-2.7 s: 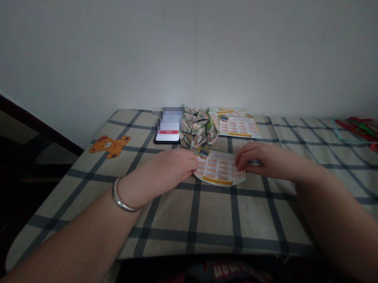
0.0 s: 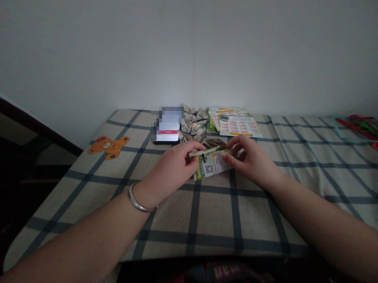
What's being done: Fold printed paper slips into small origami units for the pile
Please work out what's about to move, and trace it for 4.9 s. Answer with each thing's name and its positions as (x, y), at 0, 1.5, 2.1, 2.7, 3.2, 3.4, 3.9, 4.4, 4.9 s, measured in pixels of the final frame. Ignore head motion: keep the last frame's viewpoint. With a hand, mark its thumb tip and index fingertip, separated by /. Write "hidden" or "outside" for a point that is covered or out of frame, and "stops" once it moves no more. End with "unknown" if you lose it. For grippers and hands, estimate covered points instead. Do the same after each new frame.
left hand: (197, 159)/(205, 151) (195, 162)/(199, 158) (196, 161)/(201, 157) (198, 157)/(203, 154) (203, 160)/(207, 154) (202, 159)/(207, 154) (200, 158)/(207, 152) (201, 157)/(206, 146) (199, 156)/(204, 146)
right hand: (224, 156)/(228, 149) (219, 125)/(220, 128) (222, 149)/(224, 146) (222, 155)/(230, 157) (221, 153)/(232, 155) (221, 153)/(230, 154) (219, 155)/(225, 147) (221, 155)/(221, 145) (222, 155)/(223, 148)

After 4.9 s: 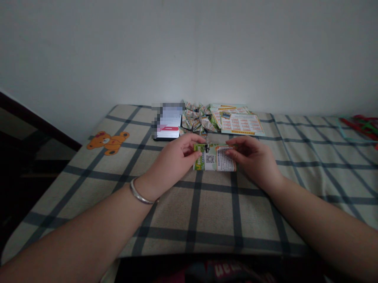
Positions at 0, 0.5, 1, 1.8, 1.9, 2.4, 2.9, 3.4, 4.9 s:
printed paper slip with QR code: (214, 158) (215, 158) (215, 161) (216, 164) (216, 165) stops
left hand: (201, 154)/(205, 144) (201, 151)/(207, 141) (201, 149)/(206, 146) (199, 157)/(203, 155) (199, 156)/(203, 155) (198, 156)/(201, 155) (198, 156)/(202, 154) (195, 159)/(202, 160) (205, 173)/(208, 175)
right hand: (224, 153)/(225, 145) (225, 151)/(228, 146) (222, 154)/(225, 149) (223, 156)/(225, 154) (223, 157)/(225, 155) (222, 157)/(223, 157) (222, 157)/(218, 159) (219, 165)/(216, 165) (216, 168)/(213, 166)

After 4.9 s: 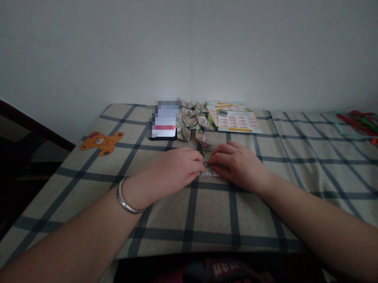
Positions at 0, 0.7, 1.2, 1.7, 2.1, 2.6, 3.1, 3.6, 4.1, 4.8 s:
left hand: (201, 172)/(205, 174) (202, 176)/(207, 179) (201, 180)/(205, 181) (195, 178)/(201, 181) (191, 177)/(197, 181) (191, 177)/(196, 182) (191, 177)/(194, 182) (189, 176)/(192, 181) (186, 177)/(190, 182) (197, 175)/(199, 172)
right hand: (212, 166)/(210, 165) (213, 167)/(210, 164) (213, 167)/(211, 166) (213, 167)/(210, 165) (213, 166)/(210, 164) (213, 180)/(203, 180) (220, 178)/(212, 182) (232, 175)/(222, 184) (237, 177)/(230, 184) (224, 178)/(219, 173)

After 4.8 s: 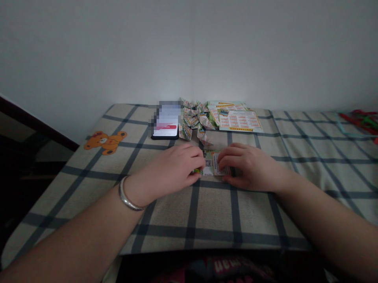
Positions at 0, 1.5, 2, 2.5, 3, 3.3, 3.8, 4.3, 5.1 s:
printed paper slip with QR code: (211, 163) (214, 160) (213, 155) (213, 152) (213, 153) (214, 157) (213, 158) (213, 156) (214, 159)
left hand: (199, 174)/(200, 170) (208, 162)/(207, 165) (201, 156)/(201, 161) (196, 153)/(197, 157) (198, 155)/(199, 158) (206, 161)/(208, 163) (201, 159)/(203, 162) (192, 155)/(193, 158) (197, 165)/(196, 166)
right hand: (225, 177)/(220, 172) (219, 166)/(218, 168) (225, 162)/(223, 163) (230, 158)/(229, 159) (225, 161)/(226, 159) (220, 164)/(222, 164) (219, 167)/(222, 168) (225, 167)/(228, 168) (230, 173)/(225, 171)

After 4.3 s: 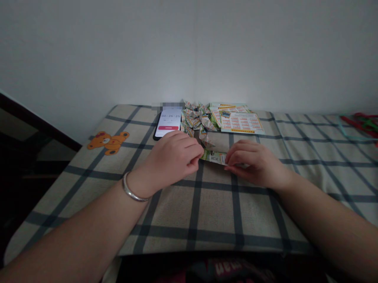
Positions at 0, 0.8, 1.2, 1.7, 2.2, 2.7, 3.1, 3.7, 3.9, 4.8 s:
printed paper slip with QR code: (216, 157) (216, 161) (217, 163) (218, 168) stops
left hand: (195, 156)/(196, 159) (199, 166)/(198, 168) (200, 164)/(200, 166) (205, 167)/(204, 166) (204, 164)/(211, 161) (205, 164)/(208, 162) (205, 164)/(209, 166) (206, 171)/(207, 169) (205, 167)/(207, 165) (203, 171)/(207, 169)
right hand: (227, 169)/(230, 169) (232, 175)/(227, 173) (233, 171)/(230, 175) (230, 176)/(225, 176) (223, 165)/(224, 165) (219, 165)/(218, 165) (217, 165)/(216, 165) (223, 175)/(217, 167) (222, 174)/(215, 166) (225, 174)/(217, 169)

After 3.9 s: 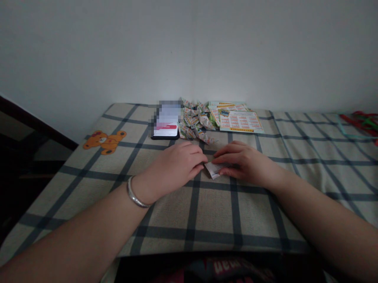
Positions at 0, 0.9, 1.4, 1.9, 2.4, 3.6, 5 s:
printed paper slip with QR code: (214, 169) (215, 169) (216, 167) (215, 162) stops
left hand: (203, 167)/(205, 164) (201, 170)/(206, 168) (203, 171)/(207, 168) (203, 169)/(206, 167) (204, 167)/(208, 165) (203, 165)/(209, 165) (204, 172)/(212, 168)
right hand: (220, 173)/(213, 166) (224, 173)/(216, 168) (227, 171)/(219, 166) (227, 164)/(215, 159) (227, 160)/(213, 157) stops

